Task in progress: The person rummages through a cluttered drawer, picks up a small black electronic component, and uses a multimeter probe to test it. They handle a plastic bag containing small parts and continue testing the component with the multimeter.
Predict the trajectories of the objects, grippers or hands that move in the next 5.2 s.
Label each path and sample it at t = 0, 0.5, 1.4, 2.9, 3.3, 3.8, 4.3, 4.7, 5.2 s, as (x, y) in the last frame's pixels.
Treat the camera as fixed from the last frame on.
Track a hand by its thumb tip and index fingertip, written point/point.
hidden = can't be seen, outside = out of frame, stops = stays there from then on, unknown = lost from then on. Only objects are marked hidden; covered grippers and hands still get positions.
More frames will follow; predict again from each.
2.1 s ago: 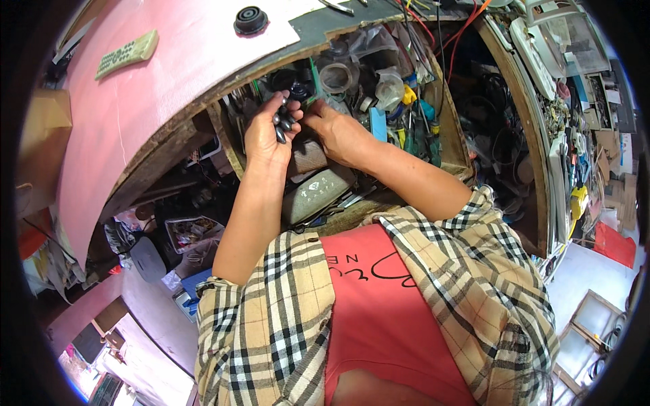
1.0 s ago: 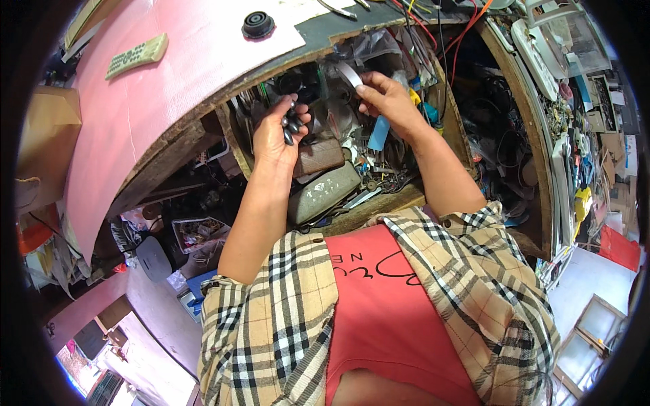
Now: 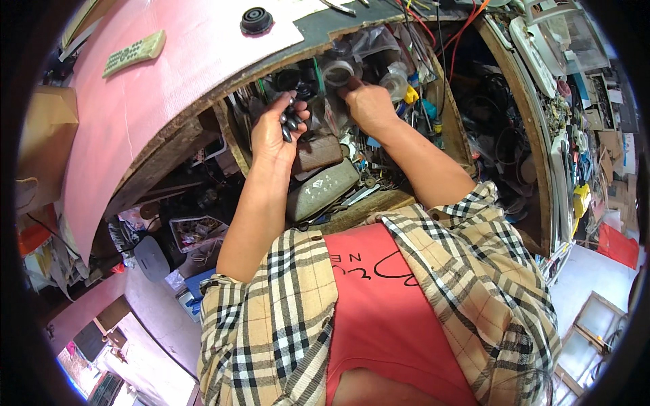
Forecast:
bunch of shiny black oval pieces: (289, 121) (322, 138) (316, 137) stops
small clear plastic bag of parts: (394, 82) (394, 82) (394, 82) (390, 96) (389, 97) (390, 95) (377, 101) (337, 115) (344, 117)
left hand: (287, 94)/(293, 94) (334, 115)/(337, 117) (328, 112)/(329, 116) (327, 111)/(328, 115) stops
right hand: (351, 101)/(346, 99) (360, 89)/(351, 83) (356, 97)/(353, 87) (400, 97)/(398, 82) (398, 98)/(398, 85) (402, 98)/(406, 88) (394, 106)/(399, 99) (365, 110)/(363, 99) (372, 102)/(376, 93)

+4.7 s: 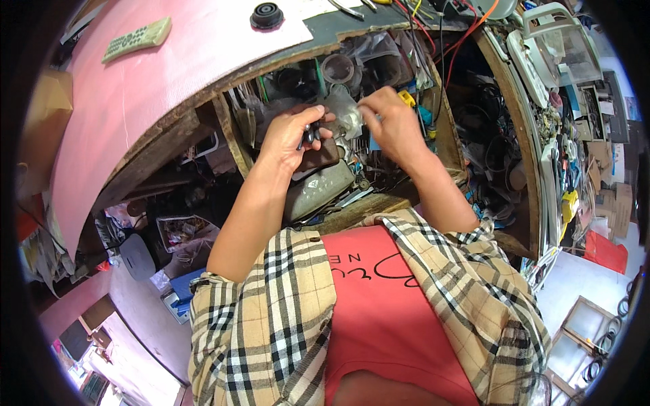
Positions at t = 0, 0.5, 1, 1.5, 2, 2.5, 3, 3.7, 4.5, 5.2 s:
black electrical tape roll: hidden hidden (372, 90) (352, 130) (362, 156) stops
metal wristwatch with blue dial: hidden hidden hidden (366, 107) (367, 96) (367, 88) (369, 103) (348, 109) stops
right hand: (364, 113)/(363, 103) (370, 106)/(375, 97) (375, 111)/(377, 103) (360, 148)/(359, 139) (366, 102)/(377, 101) (366, 94)/(376, 93) (373, 102)/(362, 99) (357, 116)/(349, 106) (338, 121)/(357, 103) (338, 121)/(356, 103)

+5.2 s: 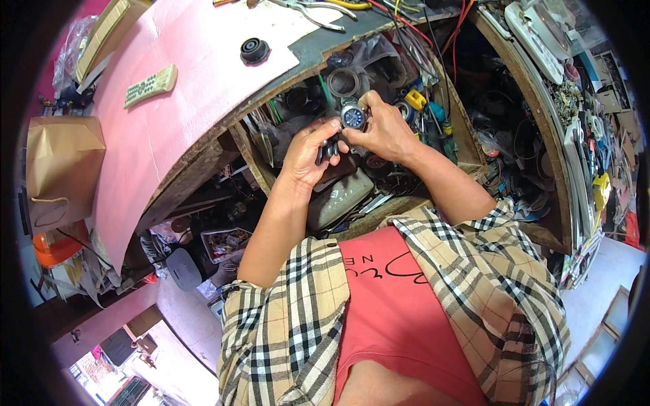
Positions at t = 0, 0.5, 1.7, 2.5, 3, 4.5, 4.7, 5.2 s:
metal wristwatch with blue dial: (353, 118) (353, 118) (360, 99) (391, 99) (394, 96) (368, 95) stops
right hand: (349, 132)/(366, 110) (349, 132)/(365, 110) (354, 114)/(365, 93) (395, 76)/(373, 85) (397, 72)/(375, 86) (383, 82)/(359, 83) (376, 107)/(357, 83) (376, 114)/(362, 81)

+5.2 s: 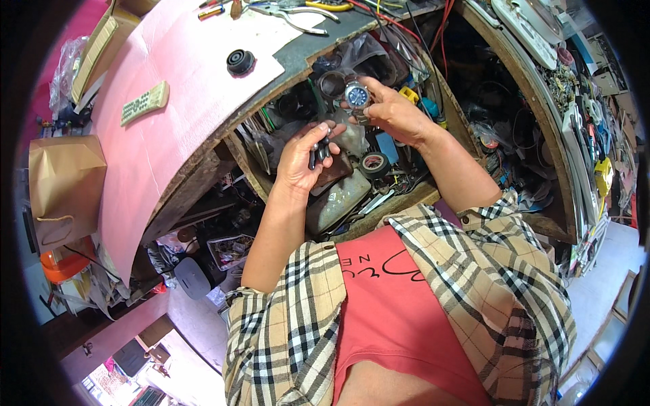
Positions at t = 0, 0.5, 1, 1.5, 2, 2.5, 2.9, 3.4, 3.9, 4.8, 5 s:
metal wristwatch with blue dial: (356, 96) (402, 67) (394, 84) hidden hidden hidden hidden hidden hidden hidden hidden
right hand: (368, 114)/(352, 82) (401, 74)/(388, 61) (388, 77)/(384, 83) (375, 112)/(372, 104) (373, 111)/(374, 102) (370, 94)/(380, 88) (380, 100)/(383, 89) (377, 101)/(378, 103) (368, 108)/(375, 103) (357, 106)/(370, 96) (358, 105)/(371, 93)

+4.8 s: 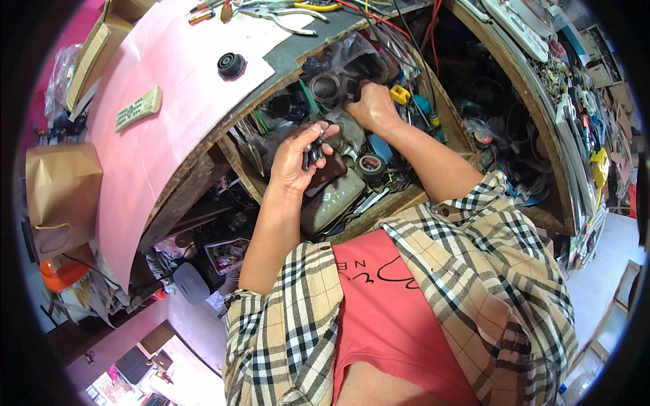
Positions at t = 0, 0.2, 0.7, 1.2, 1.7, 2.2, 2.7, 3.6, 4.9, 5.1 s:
bunch of shiny black oval pieces: (312, 154) (312, 154) (312, 154) (312, 151) (309, 150) (310, 149) (310, 149) (311, 148) (294, 145) (300, 144)
small clear plastic bag of parts: (348, 130) (348, 130) (348, 130) (348, 130) (348, 130) (344, 136) (351, 109) (356, 107) stops
black electrical tape roll: (371, 165) (371, 165) (371, 165) (368, 166) (371, 101) (364, 90) stops
left hand: (317, 126)/(326, 127) (317, 126)/(324, 126) (318, 125)/(325, 125) (316, 125)/(324, 124) (312, 123)/(321, 121) (313, 122)/(322, 121) (313, 121)/(322, 119) (313, 123)/(321, 120) (288, 118)/(305, 114) (297, 119)/(310, 116)
right hand: (349, 106)/(361, 96) (350, 105)/(363, 93) (361, 102)/(361, 100) (378, 164)/(375, 149) (377, 116)/(377, 103) (362, 135)/(352, 128) (370, 114)/(367, 111) (398, 146)/(400, 131) (394, 171)/(398, 164) (371, 162)/(372, 155)

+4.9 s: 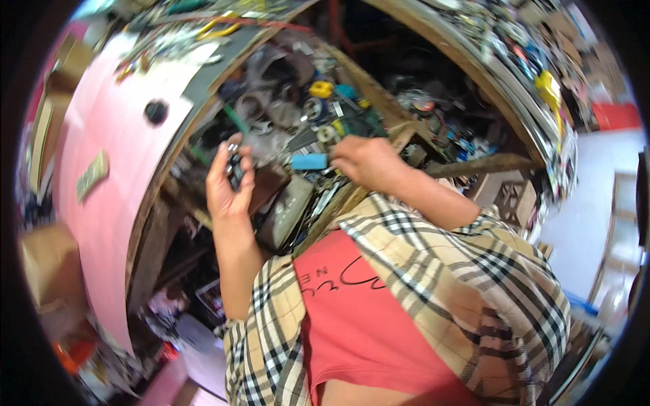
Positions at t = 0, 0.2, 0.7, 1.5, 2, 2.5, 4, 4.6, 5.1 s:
bunch of shiny black oval pieces: (235, 170) (240, 167) (289, 163) (278, 179) (272, 188) (265, 193) (269, 199) (272, 199) hidden
left hand: (221, 146)/(237, 136) (230, 144)/(242, 137) (301, 143)/(299, 145) (261, 141)/(285, 132) (256, 158)/(279, 175) (251, 170)/(273, 177) (261, 172)/(279, 184) (262, 173)/(281, 184) unknown
right hand: (338, 165)/(341, 157) (311, 163)/(310, 157) (282, 149)/(272, 156) (283, 131)/(285, 126) (417, 76)/(412, 75) (400, 109)/(397, 107) (426, 124)/(423, 124) (446, 107)/(437, 115) (441, 122)/(439, 123)

